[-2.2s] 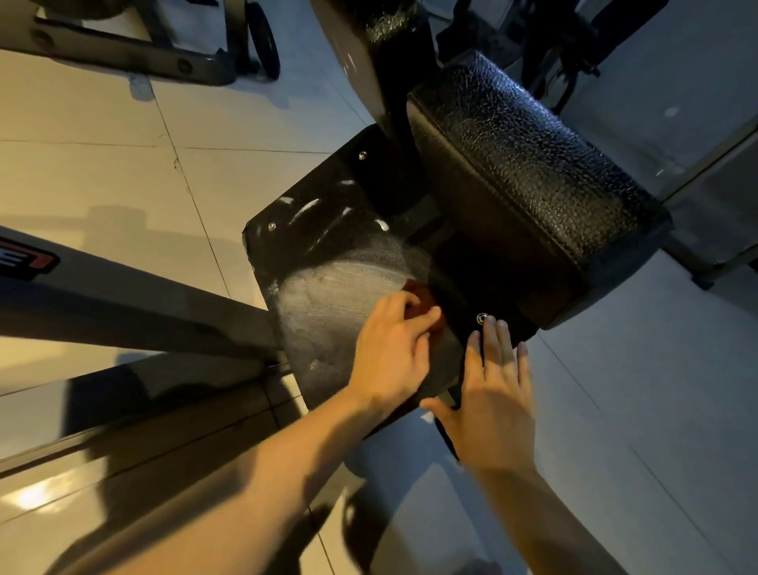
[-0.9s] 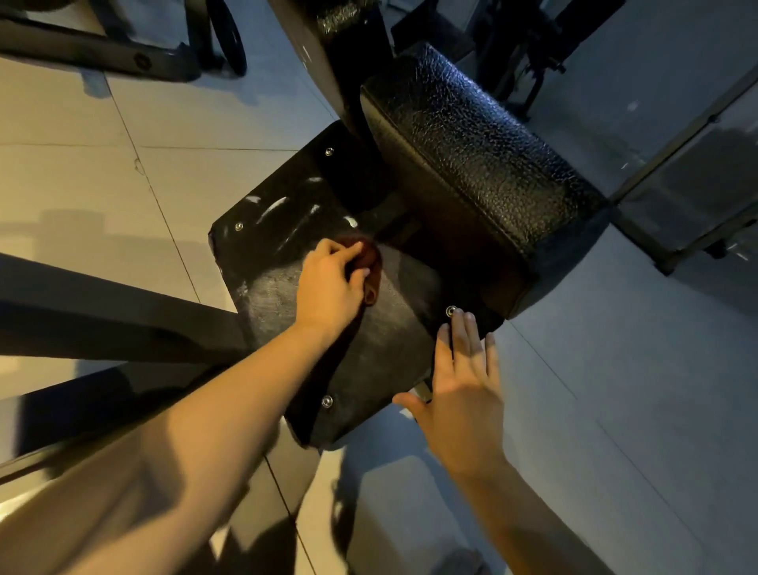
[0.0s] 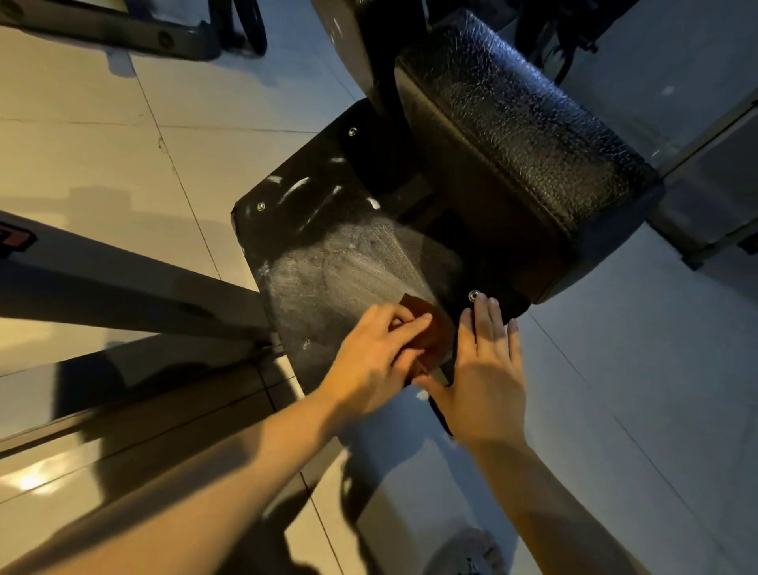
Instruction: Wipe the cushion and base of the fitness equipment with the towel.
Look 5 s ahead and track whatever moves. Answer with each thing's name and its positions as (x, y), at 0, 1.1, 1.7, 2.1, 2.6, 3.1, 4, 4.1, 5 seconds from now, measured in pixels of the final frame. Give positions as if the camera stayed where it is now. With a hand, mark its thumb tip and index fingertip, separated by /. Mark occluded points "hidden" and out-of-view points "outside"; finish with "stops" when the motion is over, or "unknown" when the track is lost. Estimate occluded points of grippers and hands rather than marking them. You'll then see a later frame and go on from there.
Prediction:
reddish-brown towel: (426, 332) (394, 338) (301, 348) (390, 323) (429, 328) (421, 313) (350, 273) (412, 299) (412, 260)
left hand: (416, 346)/(423, 314) (396, 348)/(395, 317) (304, 353)/(290, 335) (391, 331)/(391, 299) (416, 333)/(422, 297) (409, 316)/(419, 281) (355, 275)/(343, 251) (414, 309)/(412, 279) (411, 273)/(427, 243)

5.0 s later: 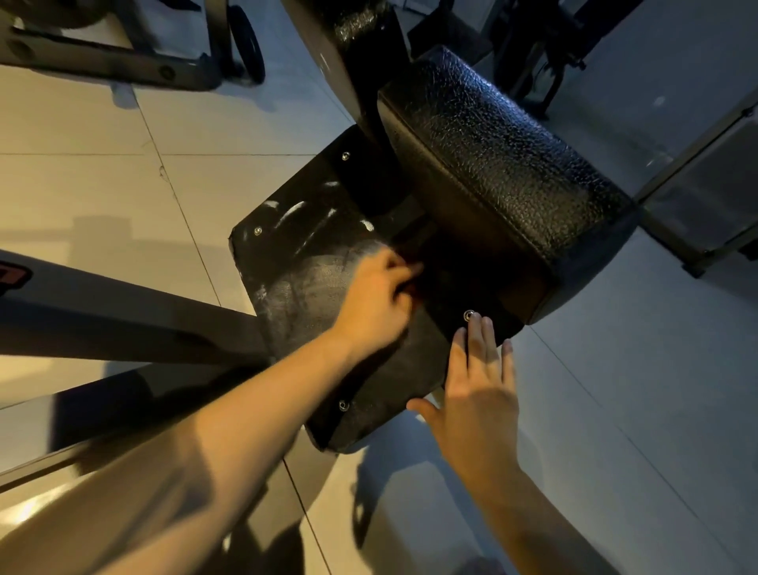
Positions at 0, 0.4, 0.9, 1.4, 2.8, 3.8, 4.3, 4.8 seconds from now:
reddish-brown towel: (406, 280) (360, 263) (338, 309) (323, 321) (410, 344) (335, 316) (328, 311) (355, 329)
left hand: (405, 293)/(420, 262) (357, 272)/(356, 244) (339, 312)/(335, 283) (321, 322)/(315, 294) (402, 353)/(410, 318) (343, 319)/(334, 296) (329, 306)/(319, 293) (373, 277)/(382, 302)

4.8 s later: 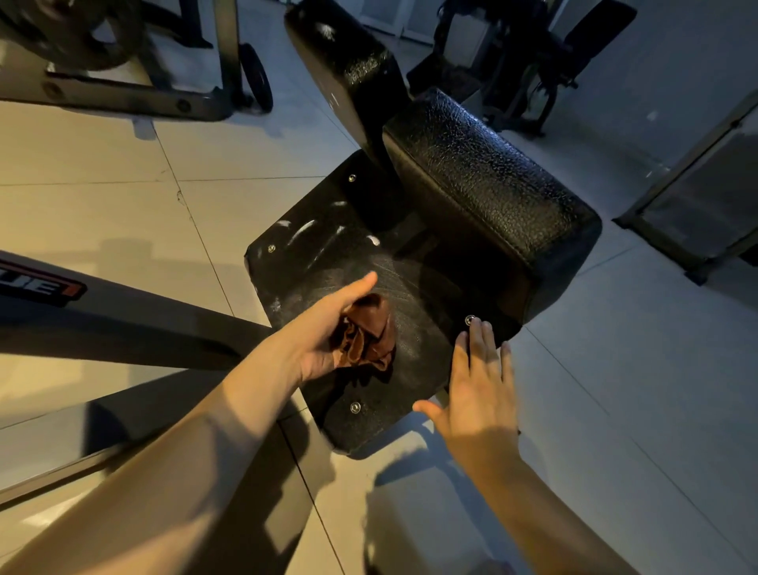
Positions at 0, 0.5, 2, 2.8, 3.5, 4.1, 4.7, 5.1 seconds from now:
reddish-brown towel: (366, 334) (392, 348) (411, 358) (340, 296) (405, 276) (365, 290) (338, 334) (311, 348)
left hand: (382, 286)/(390, 309) (389, 316)/(394, 317) (414, 365)/(413, 340) (340, 298)/(331, 280) (409, 286)/(401, 262) (364, 294)/(354, 275) (342, 342)/(330, 322) (311, 354)/(296, 338)

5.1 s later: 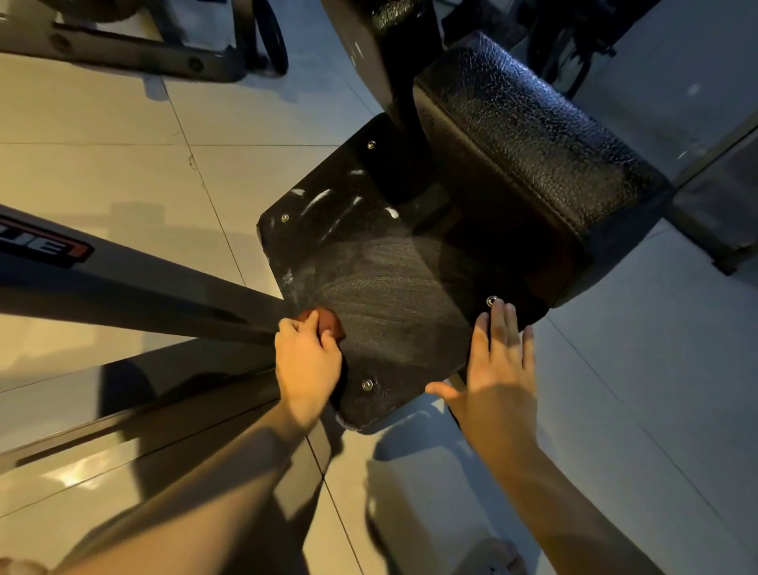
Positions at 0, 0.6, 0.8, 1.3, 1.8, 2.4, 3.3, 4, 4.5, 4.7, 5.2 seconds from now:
reddish-brown towel: (323, 322) (407, 311) (408, 294) (417, 262) (448, 259) (441, 269) (448, 301) (403, 330) (428, 301) (396, 269) (432, 258)
left hand: (323, 329)/(308, 312) (414, 319)/(408, 288) (413, 303)/(411, 273) (421, 272)/(417, 244) (444, 272)/(449, 244) (447, 281)/(449, 253) (448, 303)/(441, 272) (402, 347)/(408, 315) (423, 315)/(432, 284) (397, 272)/(387, 247) (439, 262)/(440, 234)

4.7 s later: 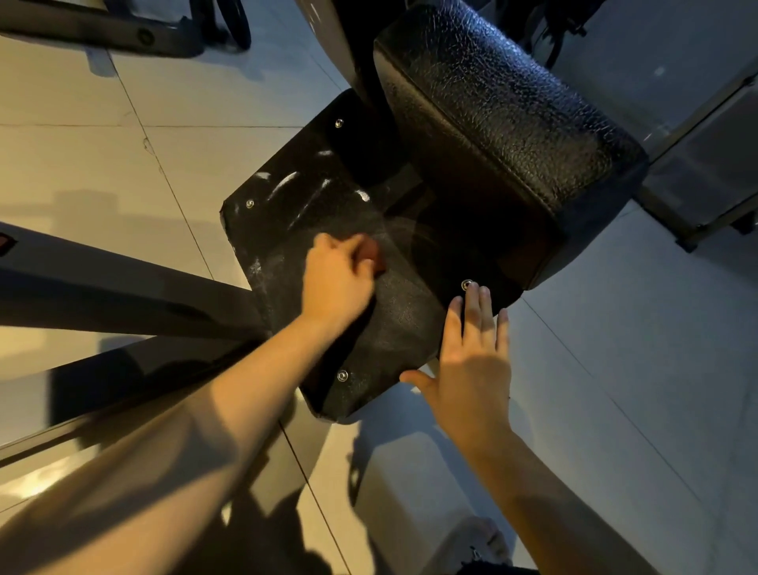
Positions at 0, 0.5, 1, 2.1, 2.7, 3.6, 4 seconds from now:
reddish-brown towel: (368, 255) (405, 242) (401, 236) (360, 277) (330, 307) (407, 322) (411, 298)
left hand: (369, 258)/(359, 232) (412, 246)/(413, 217) (405, 246)/(400, 217) (362, 287)/(363, 259) (331, 318)/(331, 287) (406, 339)/(418, 302) (415, 314)/(417, 274)

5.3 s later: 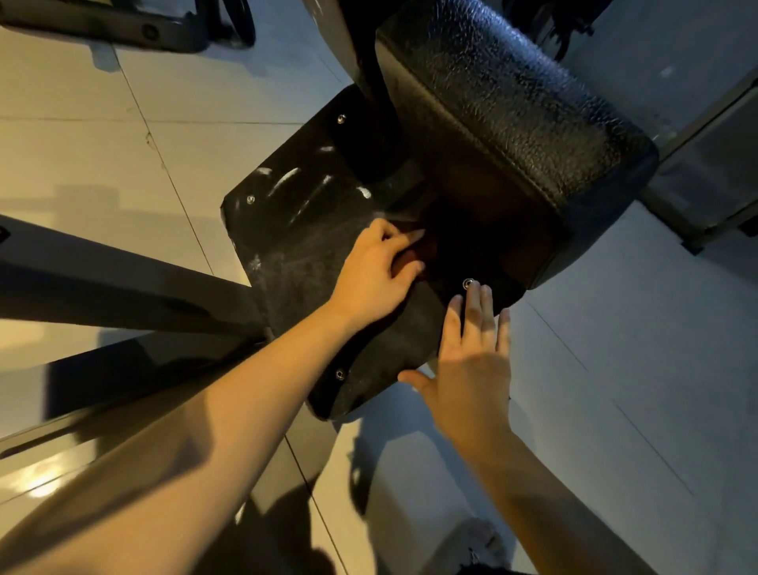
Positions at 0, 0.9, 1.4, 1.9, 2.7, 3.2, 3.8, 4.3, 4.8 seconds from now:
reddish-brown towel: (413, 248) (391, 325) (387, 339) (354, 323) (397, 248) (382, 238) (393, 299) (339, 348) (333, 351)
left hand: (417, 261)/(416, 227) (394, 337)/(393, 298) (389, 350)/(390, 316) (356, 334)/(355, 304) (402, 257)/(399, 229) (392, 245)/(381, 221) (406, 329)/(396, 280) (359, 323)/(344, 319) (335, 335)/(345, 326)
right hand: (401, 372)/(462, 300) (400, 365)/(465, 300) (402, 371)/(462, 299) (398, 368)/(463, 300) (399, 370)/(460, 297) (398, 372)/(461, 300) (401, 370)/(463, 299) (400, 334)/(409, 329) (365, 321)/(370, 309)

